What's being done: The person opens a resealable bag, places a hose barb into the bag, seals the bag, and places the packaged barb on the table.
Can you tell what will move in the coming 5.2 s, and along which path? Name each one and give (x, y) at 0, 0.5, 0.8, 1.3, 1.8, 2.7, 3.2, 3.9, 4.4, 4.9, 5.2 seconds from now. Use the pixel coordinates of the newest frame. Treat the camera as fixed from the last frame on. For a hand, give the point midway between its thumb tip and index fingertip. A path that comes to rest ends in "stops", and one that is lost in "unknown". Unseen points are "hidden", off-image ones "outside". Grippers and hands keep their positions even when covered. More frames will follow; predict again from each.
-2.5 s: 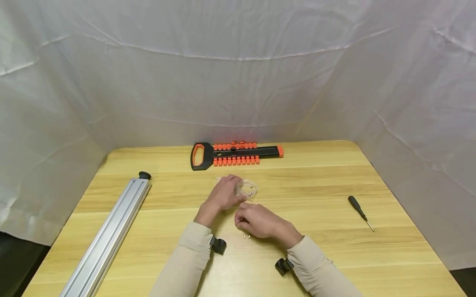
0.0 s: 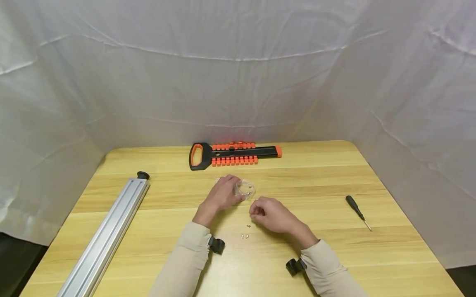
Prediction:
small metal barb: (248, 226) (248, 226) (249, 227) (250, 220) (253, 198) hidden hidden hidden hidden hidden hidden
small metal barb: (247, 236) (247, 236) (247, 236) (247, 236) (247, 236) (247, 236) (247, 236) (247, 236) (247, 236) (247, 235) (251, 221)
right hand: (252, 217) (251, 225) (250, 227) (252, 219) (253, 201) (253, 192) (254, 200) (250, 221) (248, 237) (249, 234) (252, 220)

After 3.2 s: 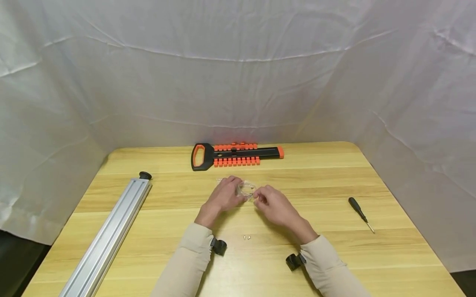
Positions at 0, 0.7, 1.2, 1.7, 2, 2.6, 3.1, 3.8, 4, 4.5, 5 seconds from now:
small metal barb: (249, 237) (249, 237) (249, 237) (249, 236) (253, 222) (252, 198) hidden hidden hidden hidden hidden
right hand: (256, 201) (252, 222) (250, 238) (251, 235) (254, 221) (254, 199) (254, 193) (253, 199) (252, 204) (249, 216) (246, 233)

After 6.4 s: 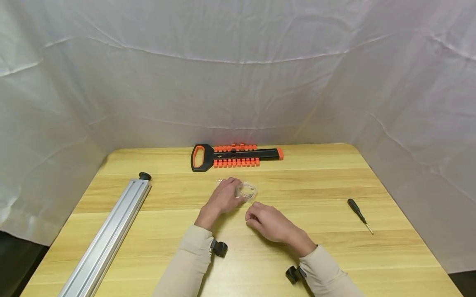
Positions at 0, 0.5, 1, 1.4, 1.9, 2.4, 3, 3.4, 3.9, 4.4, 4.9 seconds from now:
clear resealable plastic bag: (244, 191) (243, 191) (243, 191) (243, 191) (242, 192) (239, 193) (236, 195) (238, 198) (244, 203) (246, 202) (250, 191)
small metal barb: (247, 221) (251, 201) hidden hidden hidden hidden hidden hidden hidden hidden hidden
left hand: (245, 190) (245, 190) (245, 190) (245, 190) (241, 187) (233, 183) (219, 188) (218, 197) (225, 215) (230, 218) (235, 209)
right hand: (248, 222) (253, 203) (254, 194) (252, 194) (251, 200) (252, 199) (255, 198) (256, 193) (257, 185) (256, 182) (260, 171)

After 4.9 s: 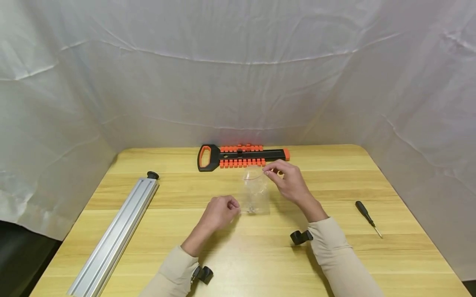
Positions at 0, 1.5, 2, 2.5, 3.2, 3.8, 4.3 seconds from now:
left hand: (240, 209) (246, 181) (239, 176) (242, 176) (244, 178) (247, 180) (249, 182)
right hand: (265, 172) (268, 177) (267, 186) (272, 177) (271, 180) (264, 181) (254, 182)

